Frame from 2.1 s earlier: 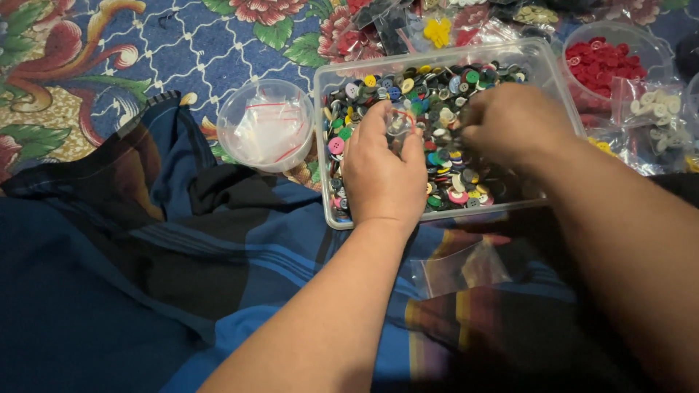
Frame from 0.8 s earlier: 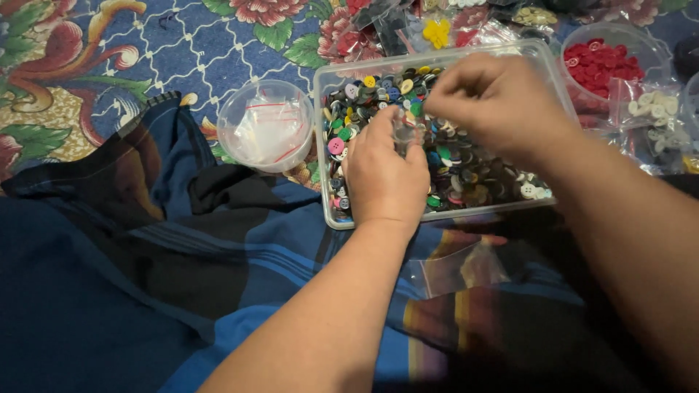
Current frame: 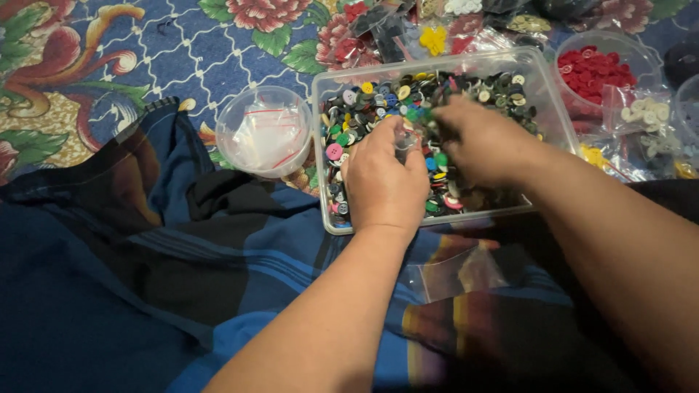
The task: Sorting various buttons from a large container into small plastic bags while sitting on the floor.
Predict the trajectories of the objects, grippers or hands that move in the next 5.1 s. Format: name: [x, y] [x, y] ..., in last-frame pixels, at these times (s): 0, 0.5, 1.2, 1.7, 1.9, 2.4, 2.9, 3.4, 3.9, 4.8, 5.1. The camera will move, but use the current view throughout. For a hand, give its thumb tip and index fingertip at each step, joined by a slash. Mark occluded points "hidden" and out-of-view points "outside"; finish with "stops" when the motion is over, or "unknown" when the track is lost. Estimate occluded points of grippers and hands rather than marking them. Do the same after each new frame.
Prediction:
small clear zip bag of dark buttons: [405, 141] [404, 139] [375, 133] [375, 136] [377, 137] [381, 137] [383, 142] [385, 142] [390, 144] stops
left hand: [416, 150]/[400, 124] [415, 148]/[401, 123] [384, 145]/[365, 116] [386, 146]/[368, 120] [387, 147]/[371, 121] [389, 150]/[373, 123] [390, 151]/[376, 125] [390, 153]/[376, 126] [393, 157]/[380, 126] [394, 155]/[380, 129] [397, 164]/[386, 130]
right hand: [447, 146]/[433, 116] [495, 161]/[467, 180] [413, 209]/[389, 143] [435, 163]/[422, 133] [461, 135]/[451, 116] [460, 117]/[462, 103] [444, 131]/[435, 130] [438, 134]/[446, 133] [404, 126]/[406, 135] [416, 119]/[421, 121] [405, 149]/[400, 150]

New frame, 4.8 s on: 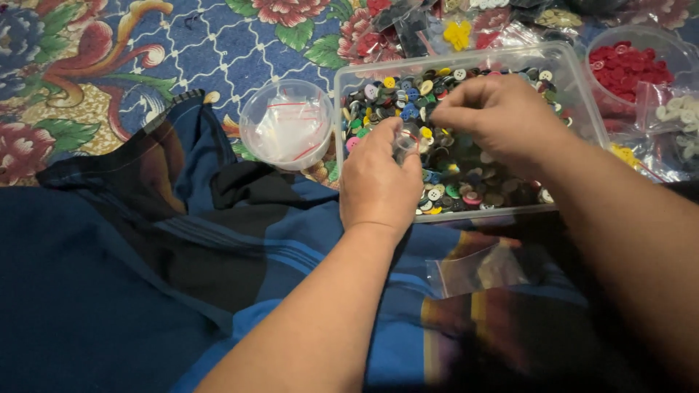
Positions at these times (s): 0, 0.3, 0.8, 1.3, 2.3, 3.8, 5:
small clear zip bag of dark buttons: [405, 143] [406, 146] [391, 134] [392, 137] [396, 136] stops
left hand: [411, 154]/[397, 126] [414, 163]/[403, 128] [395, 145]/[378, 114] [397, 147]/[381, 116] [403, 149]/[386, 117] [404, 149]/[390, 117] [405, 147]/[391, 121]
right hand: [435, 117]/[440, 119] [422, 148]/[417, 148] [419, 206]/[402, 158] [429, 201]/[415, 174] [501, 122]/[489, 98] [494, 107]/[493, 94] [467, 76]/[465, 89]

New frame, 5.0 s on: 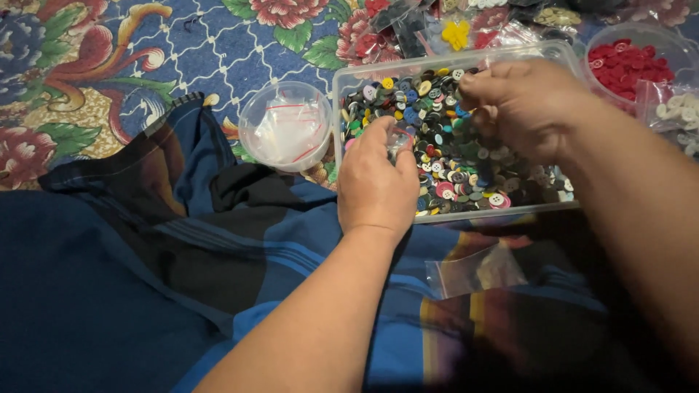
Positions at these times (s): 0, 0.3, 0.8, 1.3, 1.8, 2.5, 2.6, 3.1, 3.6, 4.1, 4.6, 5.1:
small clear zip bag of dark buttons: [399, 142] [402, 141] [401, 146] [401, 133] [400, 133] [390, 132] [390, 133] [398, 134] [406, 132] [400, 110] [405, 118] [416, 133]
left hand: [406, 150]/[392, 123] [407, 152]/[393, 125] [406, 158]/[397, 124] [411, 140]/[390, 116] [409, 137]/[388, 114] [398, 138]/[375, 105] [402, 139]/[377, 108] [408, 150]/[386, 115] [386, 102]/[359, 109] [413, 130]/[410, 124] [409, 139]/[418, 132] [422, 159]/[426, 163]
right hand: [467, 78]/[466, 91] [452, 82]/[452, 93] [409, 142]/[408, 144] [475, 150]/[488, 116] [454, 146]/[445, 137] [417, 206]/[410, 209] [427, 200]/[418, 207] [486, 130]/[485, 124] [419, 152]/[419, 140] [433, 130]/[424, 124] [442, 114]/[431, 91] [426, 140]/[430, 130]

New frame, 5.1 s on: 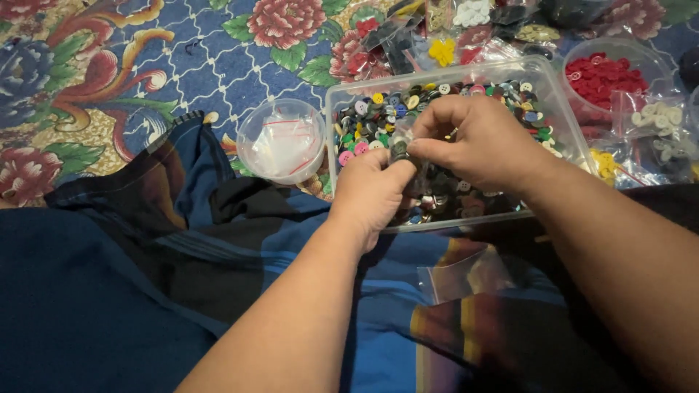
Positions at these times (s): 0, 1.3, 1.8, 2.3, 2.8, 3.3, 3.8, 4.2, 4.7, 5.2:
small clear zip bag of dark buttons: [402, 145] [405, 141] [402, 142] [400, 143] [402, 146] [406, 135] [409, 140] [409, 141] [406, 149] [418, 148]
left hand: [408, 171]/[412, 174] [408, 163]/[408, 164] [405, 163]/[404, 167] [402, 165]/[405, 162] [402, 163]/[405, 162] [408, 157]/[406, 164] [405, 154]/[403, 161] [411, 155]/[407, 157] [413, 167]/[407, 161] [410, 168]/[406, 157]
right hand: [411, 152]/[415, 143] [411, 165]/[413, 160] [409, 164]/[413, 159] [411, 164]/[414, 159] [413, 164]/[417, 164] [409, 152]/[415, 151] [438, 129]/[419, 141] [414, 138]/[424, 150] [405, 162]/[421, 165] [438, 136]/[444, 137]

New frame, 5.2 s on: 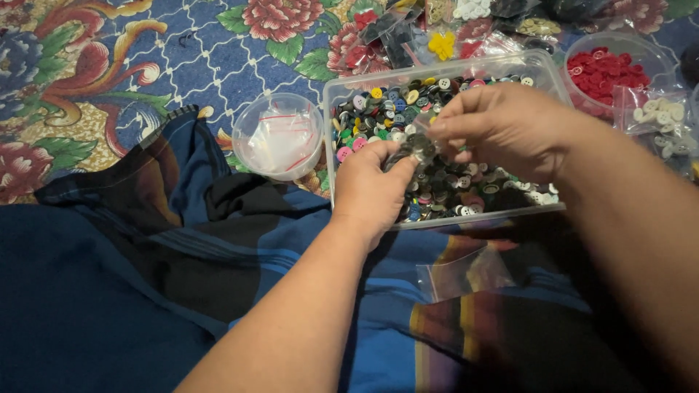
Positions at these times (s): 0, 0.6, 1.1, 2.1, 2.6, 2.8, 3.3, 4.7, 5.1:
small clear zip bag of dark buttons: [416, 144] [382, 124] [373, 125] [397, 143] [427, 169] [426, 156] [398, 140] [373, 133] [382, 135]
left hand: [408, 164]/[404, 153] [382, 161]/[380, 126] [372, 157]/[371, 121] [392, 171]/[397, 144] [425, 198]/[414, 170] [421, 184]/[414, 164] [414, 164]/[395, 149] [388, 161]/[387, 127] [385, 162]/[392, 131]
right hand: [437, 131]/[443, 133] [442, 110]/[438, 101] [421, 127]/[423, 119] [418, 125]/[408, 129] [442, 169]/[449, 177] [452, 119]/[449, 134] [442, 120]/[444, 109] [427, 134]/[438, 129] [442, 101]/[440, 107]

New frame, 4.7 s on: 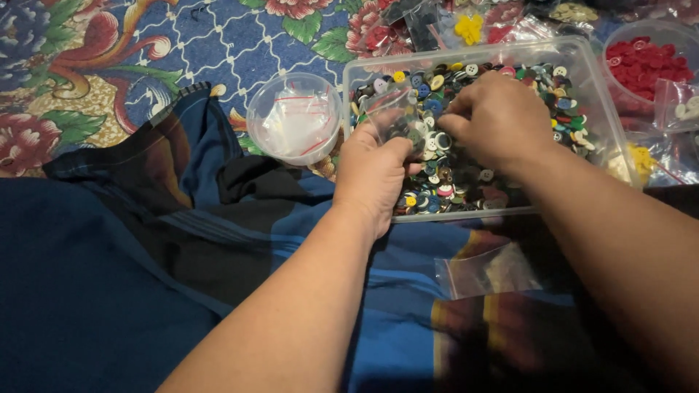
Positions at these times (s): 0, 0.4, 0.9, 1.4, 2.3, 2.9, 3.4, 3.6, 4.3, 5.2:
small clear zip bag of dark buttons: [393, 118] [402, 120] [424, 133] [430, 143] [438, 148] [444, 153] [455, 150] [454, 148] [412, 137] [416, 141]
dark round button: hidden [458, 89] [442, 84] hidden hidden hidden hidden hidden hidden hidden
left hand: [407, 147]/[407, 112] [405, 147]/[412, 117] [424, 148]/[431, 134] [425, 158]/[431, 141] [436, 157]/[439, 146] [451, 175]/[438, 117] [454, 177]/[441, 110] [461, 165]/[453, 121] [426, 143]/[410, 119] [423, 155]/[411, 126]
right hand: [447, 122]/[458, 117] [466, 87]/[463, 93] [450, 91]/[444, 91] [459, 117]/[450, 113] [460, 140]/[465, 147] [456, 143]/[464, 153] [468, 131]/[471, 152] [467, 128]/[472, 150] [465, 120]/[463, 111] [432, 120]/[428, 124]

